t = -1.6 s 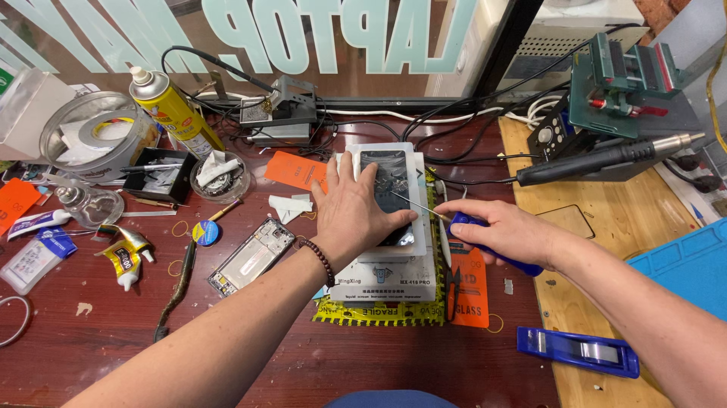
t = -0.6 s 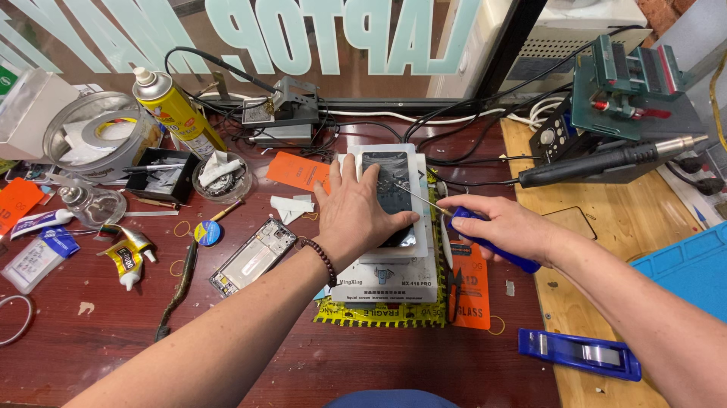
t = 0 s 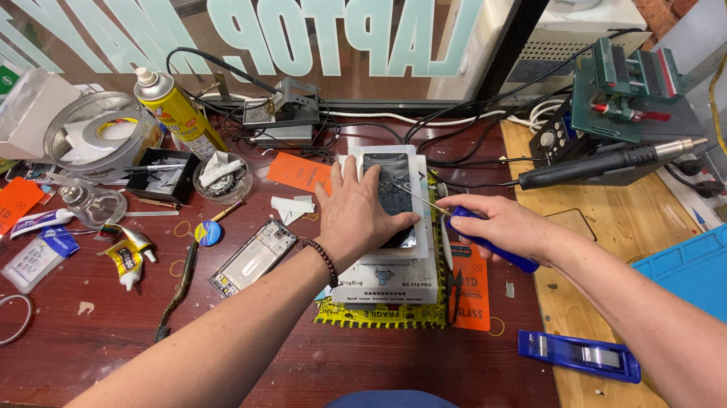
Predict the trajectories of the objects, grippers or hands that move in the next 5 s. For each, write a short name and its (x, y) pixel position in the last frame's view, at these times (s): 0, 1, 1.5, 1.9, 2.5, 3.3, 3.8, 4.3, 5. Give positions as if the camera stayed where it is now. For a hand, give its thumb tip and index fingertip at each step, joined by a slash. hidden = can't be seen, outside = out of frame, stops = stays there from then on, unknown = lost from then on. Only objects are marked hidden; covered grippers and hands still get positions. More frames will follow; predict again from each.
left hand: (415, 224)/(374, 173) (416, 225)/(373, 173) (416, 223)/(373, 172) (415, 224)/(373, 173) (416, 223)/(372, 172) (415, 223)/(372, 172) (415, 224)/(373, 172) (416, 222)/(373, 174) (383, 174)/(373, 172)

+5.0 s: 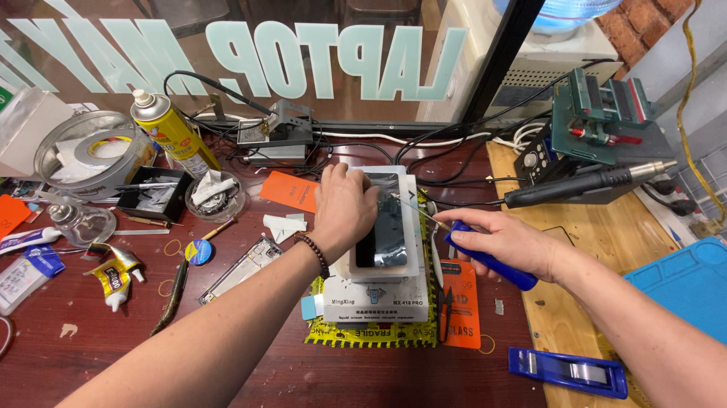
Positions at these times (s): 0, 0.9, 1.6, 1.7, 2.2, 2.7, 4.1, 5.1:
blue-handled glue remover tool with metal shaft: (463, 235) (463, 213) (473, 242) (472, 243) (448, 234) (449, 228) stops
left hand: (374, 193)/(364, 191) (315, 195)/(318, 191) (357, 206)/(355, 213) (357, 201)/(354, 213) (379, 188)/(380, 173) (349, 200)/(348, 203) (378, 226)/(352, 181) (387, 236)/(360, 186)
right hand: (450, 237)/(435, 220) (447, 215)/(430, 198) (457, 243)/(447, 225) (457, 246)/(446, 225) (439, 246)/(422, 216) (436, 248)/(407, 222) (433, 241)/(418, 226) (431, 235)/(417, 218)

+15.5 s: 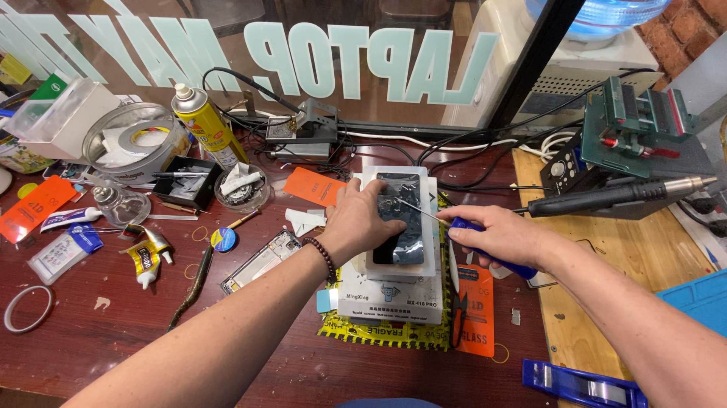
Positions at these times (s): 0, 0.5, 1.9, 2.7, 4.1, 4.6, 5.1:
left hand: (402, 230)/(382, 185) (400, 222)/(383, 183) (380, 216)/(379, 187) (386, 217)/(382, 188) (386, 203)/(382, 189) (389, 203)/(383, 187) (394, 211)/(382, 189)

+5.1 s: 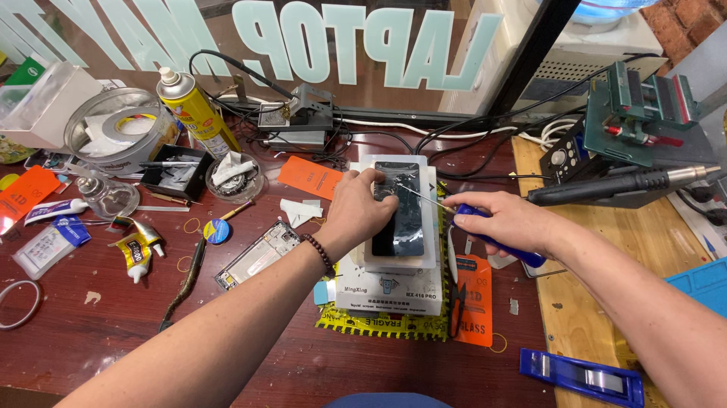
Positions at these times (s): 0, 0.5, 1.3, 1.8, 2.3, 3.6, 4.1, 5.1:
blue-handled glue remover tool with metal shaft: (469, 216) (475, 220) (476, 220) (482, 226) (484, 224) (475, 229) (474, 227) (473, 220)
left hand: (392, 201)/(379, 178) (394, 204)/(380, 178) (394, 213)/(380, 177) (399, 214)/(380, 178) (398, 216)/(380, 178) (398, 217)/(381, 178) (398, 217)/(380, 178) (398, 200)/(390, 182)
right hand: (454, 221)/(444, 206) (459, 222)/(448, 208) (459, 224)/(448, 207) (466, 230)/(452, 213) (465, 229)/(453, 213) (458, 237)/(443, 220) (455, 234)/(443, 218) (460, 219)/(450, 201)

